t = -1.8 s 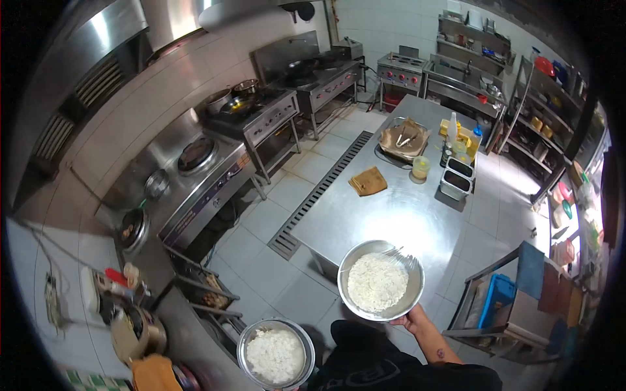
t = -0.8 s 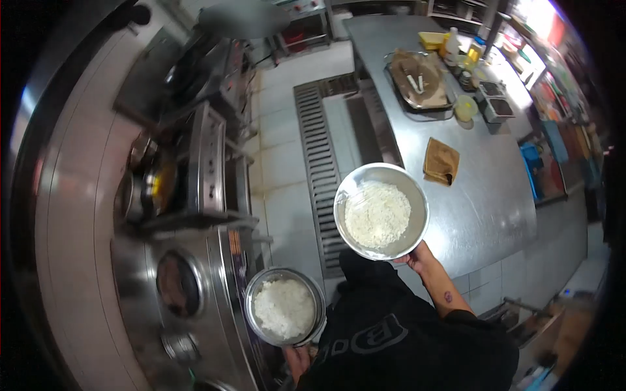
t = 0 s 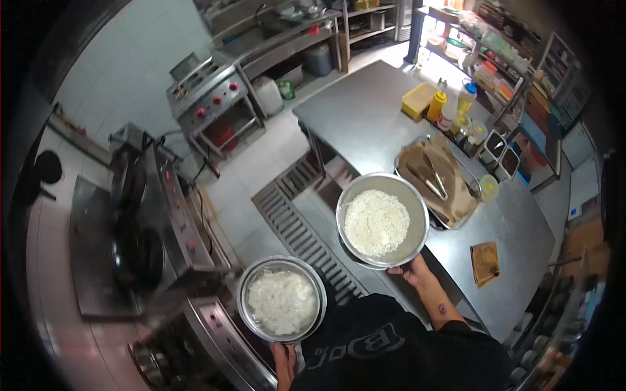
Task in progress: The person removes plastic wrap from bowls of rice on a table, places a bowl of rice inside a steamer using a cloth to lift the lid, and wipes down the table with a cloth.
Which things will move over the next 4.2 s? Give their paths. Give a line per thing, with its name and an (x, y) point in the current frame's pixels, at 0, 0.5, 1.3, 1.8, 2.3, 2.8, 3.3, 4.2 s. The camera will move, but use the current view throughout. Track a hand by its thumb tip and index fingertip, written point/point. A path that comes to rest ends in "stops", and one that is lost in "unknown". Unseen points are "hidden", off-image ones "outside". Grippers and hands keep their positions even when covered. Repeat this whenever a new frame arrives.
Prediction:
deep steel bowl of rice covered with film: (382, 220) (366, 124) (373, 71) stops
small steel bowl of clumpy rice: (283, 300) (275, 159) (319, 92) (319, 97) (315, 87) (320, 65) (373, 85) (377, 102)
wide steel bowl of rice: (282, 299) (275, 166) (319, 103) (320, 106) (320, 104) (315, 101) (319, 100) (322, 110)
clear plastic wrap: hidden hidden hidden hidden hidden (310, 100) (320, 105) (323, 114)
clear plastic wrap: (283, 300) (275, 159) (319, 92) (319, 97) (315, 87) (320, 65) (373, 85) (377, 102)
left hand: (289, 338)/(280, 328) (255, 191)/(257, 188) (298, 115)/(302, 118) (300, 117)/(305, 122) (298, 114)/(305, 120) (298, 113)/(303, 118) (297, 110)/(301, 117) (295, 120)/(299, 120)
right hand: (404, 243)/(391, 245) (383, 149)/(375, 152) (383, 88)/(378, 91) (368, 93)/(370, 100) (338, 97)/(342, 102) (346, 94)/(347, 95) (386, 121)/(387, 121) (377, 141)/(378, 143)

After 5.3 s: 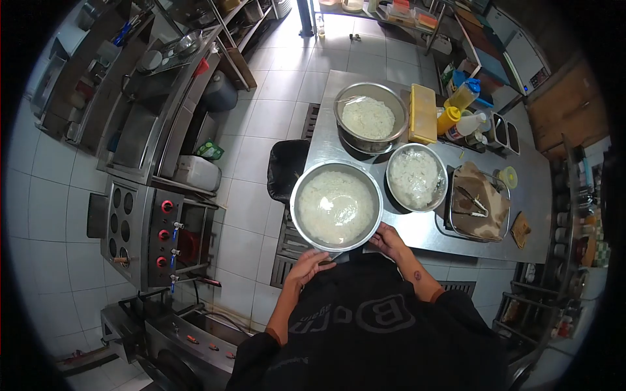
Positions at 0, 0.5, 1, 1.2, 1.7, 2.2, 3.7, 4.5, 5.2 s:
clear plastic wrap: (336, 206) (334, 207) (333, 206) (333, 207) (333, 204) (331, 199) (313, 191) (314, 197) (319, 201)
left hand: (325, 254)/(328, 251) (326, 254)/(328, 250) (314, 249)/(317, 249) (312, 248)/(315, 249) (290, 226)/(291, 231) (293, 221)/(288, 216) (306, 164)/(305, 157) (300, 177)/(300, 171) (297, 182)/(297, 175)
right hand: (374, 223)/(368, 220) (387, 216)/(381, 218) (380, 211)/(383, 213) (375, 213)/(381, 213) (378, 189)/(378, 185) (382, 190)/(384, 184) (325, 160)/(324, 157) (327, 157)/(325, 156) (307, 169)/(303, 165)

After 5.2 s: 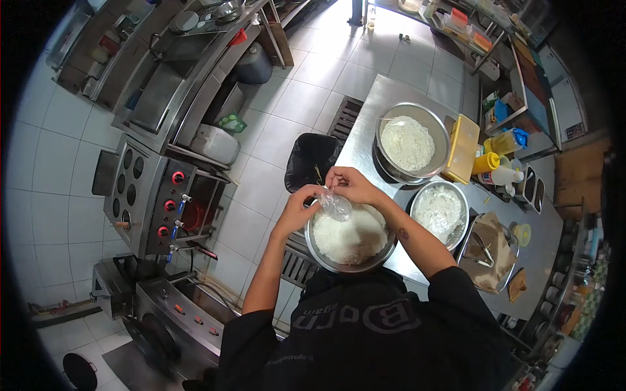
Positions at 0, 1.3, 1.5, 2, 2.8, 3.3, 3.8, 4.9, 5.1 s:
wide steel bowl of rice: (350, 230) (350, 230) (350, 230) (350, 230) (349, 230) (352, 227) (343, 236) (239, 287) (245, 282)
clear plastic wrap: (335, 205) (309, 211) (310, 215) (293, 212) (316, 170) stops
left hand: (321, 202)/(322, 194) (303, 215)/(302, 207) (296, 223)/(296, 221) (284, 211)/(277, 201) (317, 256)/(316, 249) (335, 260)/(338, 255) (328, 275)/(329, 269) (239, 322)/(237, 308) (243, 317)/(241, 303)
right hand: (334, 190)/(331, 186) (310, 217)/(306, 210) (310, 219)/(307, 211) (288, 220)/(281, 205) (346, 193)/(348, 187) (360, 248)/(357, 230) (360, 263)/(351, 243) (247, 297)/(244, 293) (255, 294)/(250, 289)

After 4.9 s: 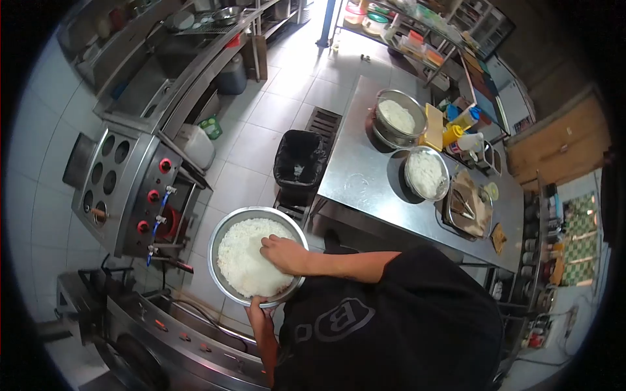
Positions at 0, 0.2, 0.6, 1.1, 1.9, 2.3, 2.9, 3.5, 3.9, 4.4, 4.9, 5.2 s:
small steel bowl of clumpy rice: (426, 173) (426, 173) (426, 173) (426, 173) (426, 200) (420, 206) (420, 204) (420, 205) (427, 205) (433, 204) stops
wide steel bowl of rice: (258, 257) (269, 248) (335, 200) (381, 173) (376, 167) (356, 174) (406, 164) stops
clear plastic wrap: (426, 173) (426, 173) (426, 173) (426, 173) (428, 199) (423, 206) (425, 204) (425, 204) (433, 205) (430, 208) (438, 207) (440, 207)
left hand: (264, 299)/(256, 286) (269, 291)/(260, 279) (311, 246)/(309, 240) (353, 208)/(352, 205) (345, 184)/(345, 193) (331, 224)/(332, 231) (445, 220)/(438, 223) (434, 217)/(429, 220) (437, 219)/(433, 222) (438, 221)/(434, 224) (437, 228)/(434, 231) (438, 230)/(435, 234)
right hand: (277, 258)/(272, 253) (287, 250)/(281, 246) (351, 207)/(348, 205) (427, 188)/(423, 193) (430, 223)/(424, 223) (431, 232)/(424, 230) (414, 231)/(410, 231) (418, 230)/(414, 230) (435, 232)/(434, 232) (444, 232)/(440, 236) stops

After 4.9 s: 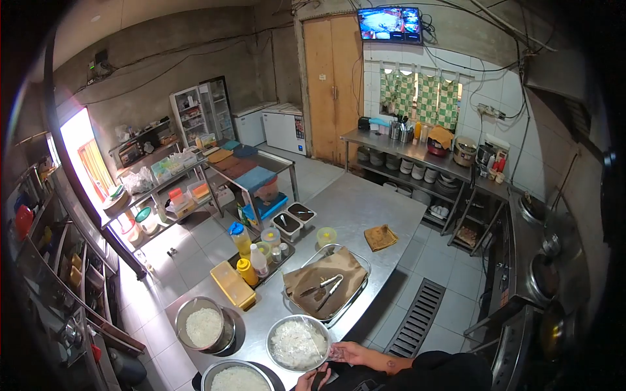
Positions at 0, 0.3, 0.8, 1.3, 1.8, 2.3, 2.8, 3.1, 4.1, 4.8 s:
clear plastic wrap: (301, 345) (301, 344) (302, 345) (301, 344) (303, 343) (297, 341) (291, 326) (289, 333) (282, 353) (295, 353)
left hand: (317, 365)/(322, 362) (320, 365)/(325, 361) (315, 370)/(320, 366) (296, 369)/(297, 371) (296, 357)/(287, 354) (310, 346)/(292, 335) (290, 345)/(285, 346) (289, 347)/(284, 348) (286, 359)/(279, 355) (278, 368)/(266, 356)
right hand: (333, 343)/(330, 348) (331, 348)/(327, 353) (329, 352)/(325, 354) (321, 339)/(323, 338) (314, 327)/(315, 325) (296, 338)/(295, 335) (306, 332)/(297, 324) (302, 320)/(297, 315) (284, 347)/(280, 347) (301, 354)/(295, 351)

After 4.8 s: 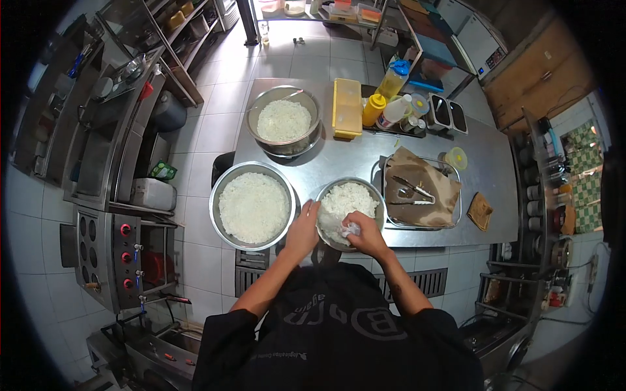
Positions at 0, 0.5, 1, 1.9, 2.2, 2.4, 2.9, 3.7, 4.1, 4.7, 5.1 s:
small steel bowl of clumpy rice: (349, 213) (349, 213) (349, 213) (349, 213) (349, 213) (349, 213) (348, 215) (339, 229) (299, 292) (181, 346) (182, 352)
clear plastic wrap: (346, 228) (340, 226) (353, 219) (189, 148) (188, 187) hidden hidden hidden hidden hidden hidden
folded brown cloth: (479, 211) (479, 211) (479, 211) (479, 211) (479, 211) (479, 211) (479, 211) (479, 211) (479, 211) (479, 211) (451, 250)
left hand: (315, 224)/(319, 204) (311, 221)/(310, 214) (345, 222)/(341, 211) (212, 251)/(211, 249) (214, 256)/(214, 253) (226, 236)/(227, 233) (221, 223)/(225, 223) (257, 299)/(262, 299) (258, 326)/(265, 310) (158, 369)/(165, 353) (169, 382)/(174, 363)
right hand: (349, 234)/(348, 225) (354, 234)/(354, 226) (348, 226)/(350, 210) (196, 149)/(192, 133) (216, 173)/(212, 159) (287, 221)/(285, 220) (363, 247)/(360, 253) (361, 257)/(352, 250) (334, 310)/(328, 310) outside/(212, 381) (414, 322)/(437, 319)

